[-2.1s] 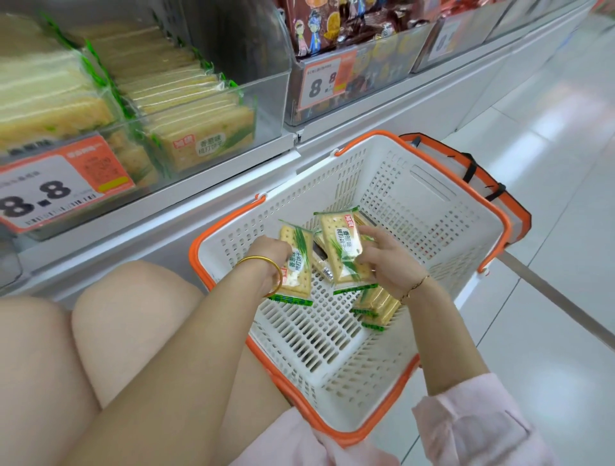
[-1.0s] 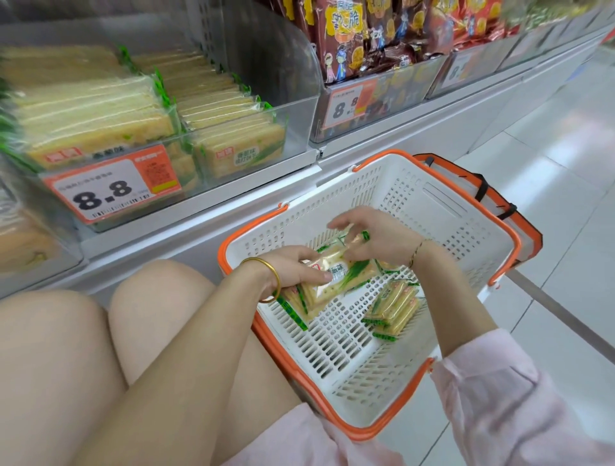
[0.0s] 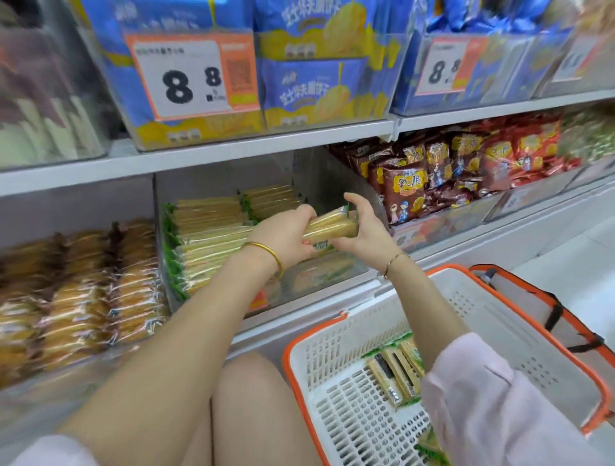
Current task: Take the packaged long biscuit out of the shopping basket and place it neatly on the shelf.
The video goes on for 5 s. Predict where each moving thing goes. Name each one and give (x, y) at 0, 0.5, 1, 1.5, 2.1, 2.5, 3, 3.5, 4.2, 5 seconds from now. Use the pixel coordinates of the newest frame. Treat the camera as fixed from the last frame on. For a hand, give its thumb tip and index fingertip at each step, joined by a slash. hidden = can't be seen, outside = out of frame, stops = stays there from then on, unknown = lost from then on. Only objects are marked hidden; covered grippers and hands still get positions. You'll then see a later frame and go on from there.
green-edged cracker packet: (327, 219) (328, 229) (319, 233) stops
green-edged cracker packet: (332, 232) (330, 239) (320, 245) (321, 245) (318, 250) stops
bunch of green-edged cracker packets: (431, 443) (431, 443) (431, 443) (431, 443) (431, 443) (444, 441) (442, 434) (394, 405) (385, 370) (311, 194)
left hand: (317, 244)/(315, 213) (316, 234)/(314, 218) (307, 238)/(303, 228) (308, 244)/(303, 229) (381, 346)/(394, 337) (371, 357)/(383, 356) (371, 358)/(382, 357) (390, 368)/(368, 372) (367, 339)/(361, 341) (286, 205)/(270, 166)
right hand: (331, 241)/(342, 194) (337, 242)/(330, 209) (328, 253)/(325, 220) (334, 262)/(329, 212) (447, 353)/(440, 326) (450, 420)/(461, 416) (438, 420)/(469, 416) (400, 404)/(396, 373) (407, 355)/(404, 340) (333, 207)/(327, 181)

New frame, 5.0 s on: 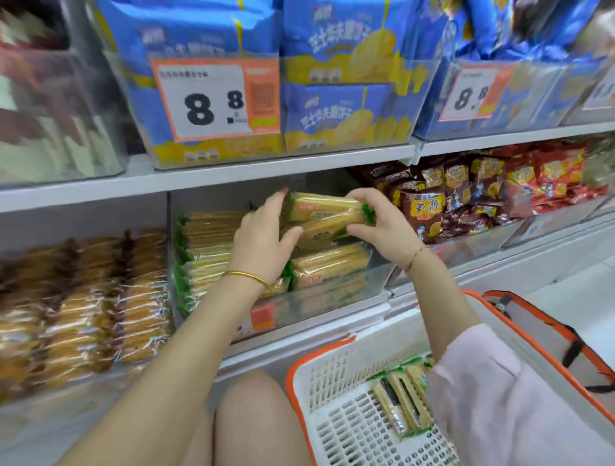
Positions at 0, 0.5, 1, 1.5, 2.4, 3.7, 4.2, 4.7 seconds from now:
bunch of green-edged cracker packets: (327, 217) (327, 231) (323, 251) stops
bunch of green-edged cracker packets: (400, 403) (400, 403) (400, 403) (400, 403) (398, 394) (382, 352) (364, 241) (314, 219)
left hand: (300, 225)/(286, 184) (302, 214)/(303, 206) (294, 237)/(289, 245) (290, 236)/(290, 239) (364, 382)/(366, 378) (358, 331)/(359, 311) (349, 232)/(348, 201) (278, 231)/(273, 193)
right hand: (348, 229)/(344, 202) (351, 229)/(340, 215) (338, 232)/(335, 225) (335, 229)/(335, 218) (388, 422)/(415, 395) (423, 368)/(401, 332) (386, 278)/(388, 236) (339, 226)/(329, 196)

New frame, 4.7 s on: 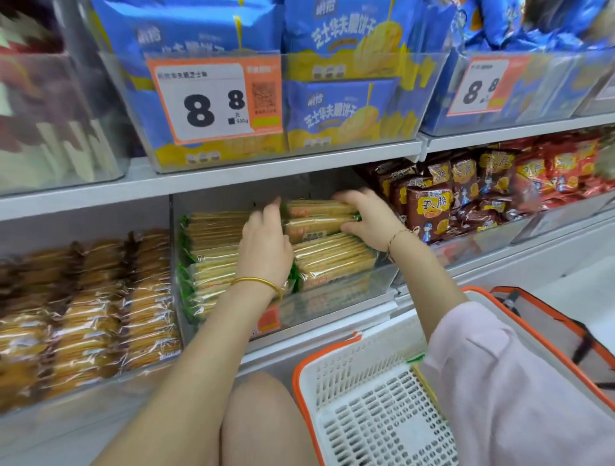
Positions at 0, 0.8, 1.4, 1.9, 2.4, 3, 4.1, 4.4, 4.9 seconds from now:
bunch of green-edged cracker packets: (318, 218) (313, 233) (318, 233) stops
green-edged cracker packet: outside outside outside outside (398, 432) (385, 411) (402, 318) (358, 211) (298, 215)
green-edged cracker packet: (460, 383) (460, 383) (460, 383) (460, 383) (460, 383) (455, 381) (375, 279) (358, 193) (298, 208)
left hand: (282, 231)/(276, 192) (289, 236)/(285, 234) (387, 345)/(399, 340) (362, 372)/(373, 373) (402, 398)/(390, 383) (392, 394)/(384, 386) (392, 301)/(377, 282) (302, 226)/(283, 207) (302, 243)/(282, 228)
right hand: (344, 225)/(333, 195) (327, 220)/(321, 208) (458, 358)/(447, 339) (465, 461)/(486, 451) (411, 417)/(410, 407) (457, 396)/(458, 399) (423, 345)/(411, 308) (378, 222)/(380, 191) (327, 219)/(312, 209)

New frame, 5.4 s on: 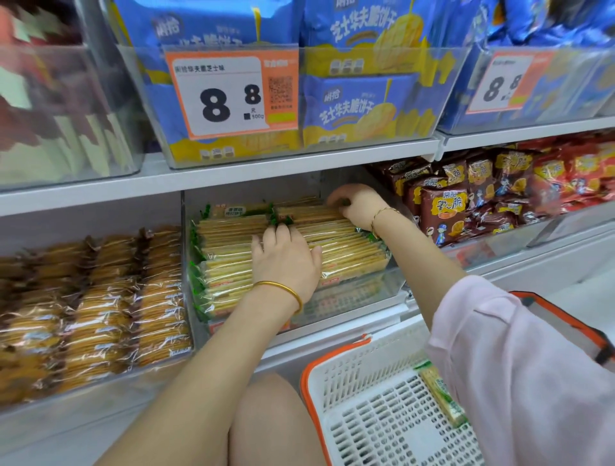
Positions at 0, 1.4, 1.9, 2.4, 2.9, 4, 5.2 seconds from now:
pair of green-edged cracker packets: (442, 394) (442, 394) (440, 387) (451, 399) (431, 403) (365, 247) (290, 206)
left hand: (315, 242)/(292, 228) (382, 369)/(387, 364) (389, 362)/(392, 362) (391, 367)/(394, 367) (389, 369)/(390, 368) (339, 244)/(323, 215) (268, 198)/(256, 197)
right hand: (342, 204)/(327, 197) (445, 414)/(461, 400) (431, 398)/(467, 383) (463, 396)/(467, 402) (424, 412)/(439, 416) (385, 268)/(400, 199) (304, 203)/(312, 191)

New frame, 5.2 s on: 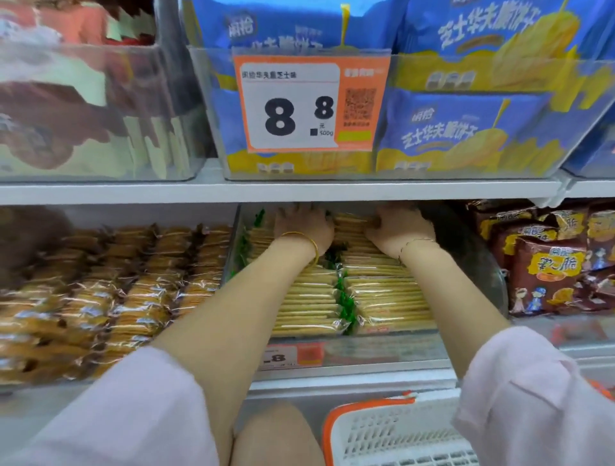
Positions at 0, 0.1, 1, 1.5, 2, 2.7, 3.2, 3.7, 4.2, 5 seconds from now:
pair of green-edged cracker packets: (348, 227) (346, 228) (365, 222) (354, 220) (364, 218) (347, 222) stops
left hand: (325, 215)/(314, 210) (326, 217)/(316, 209) (321, 226)/(301, 222) (331, 211)/(310, 225) (342, 218)/(329, 220) (324, 213)/(306, 219) (315, 209)/(299, 230) (315, 236)/(302, 214) (318, 244)/(306, 220) (349, 265)/(346, 241)
right hand: (364, 226)/(376, 213) (365, 225)/(374, 211) (376, 224)/(371, 213) (355, 221)/(354, 218) (388, 223)/(402, 224) (339, 222)/(339, 212) (341, 219)/(345, 213) (345, 225)/(350, 212) (347, 224)/(349, 210) (417, 261)/(420, 261)

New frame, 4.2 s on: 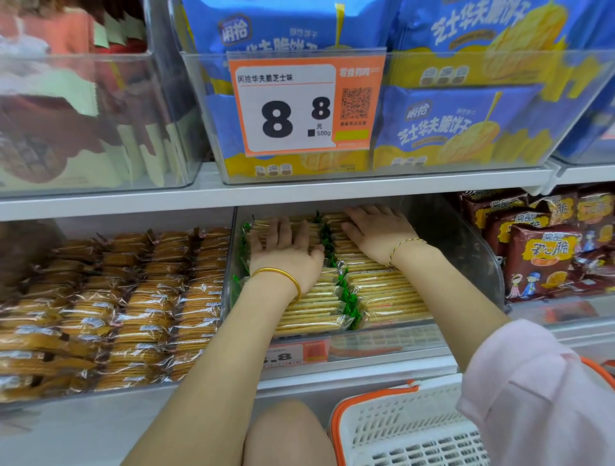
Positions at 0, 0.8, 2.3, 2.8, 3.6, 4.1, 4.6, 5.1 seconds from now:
clear-wrapped brown cakes: (72, 331) (72, 331) (35, 335) (2, 348) (25, 335) (26, 334) (20, 339) (28, 335)
left hand: (316, 242)/(303, 219) (348, 261)/(343, 237) (31, 363)/(46, 290) outside (9, 261)/(23, 296) outside/(7, 290) outside/(13, 280) outside/(4, 279)
right hand: (344, 220)/(345, 206) (415, 254)/(418, 253) (117, 360)/(129, 358) outside/(55, 277) outside/(25, 290) outside/(23, 283) (27, 302)/(49, 272) (22, 303)/(55, 279)

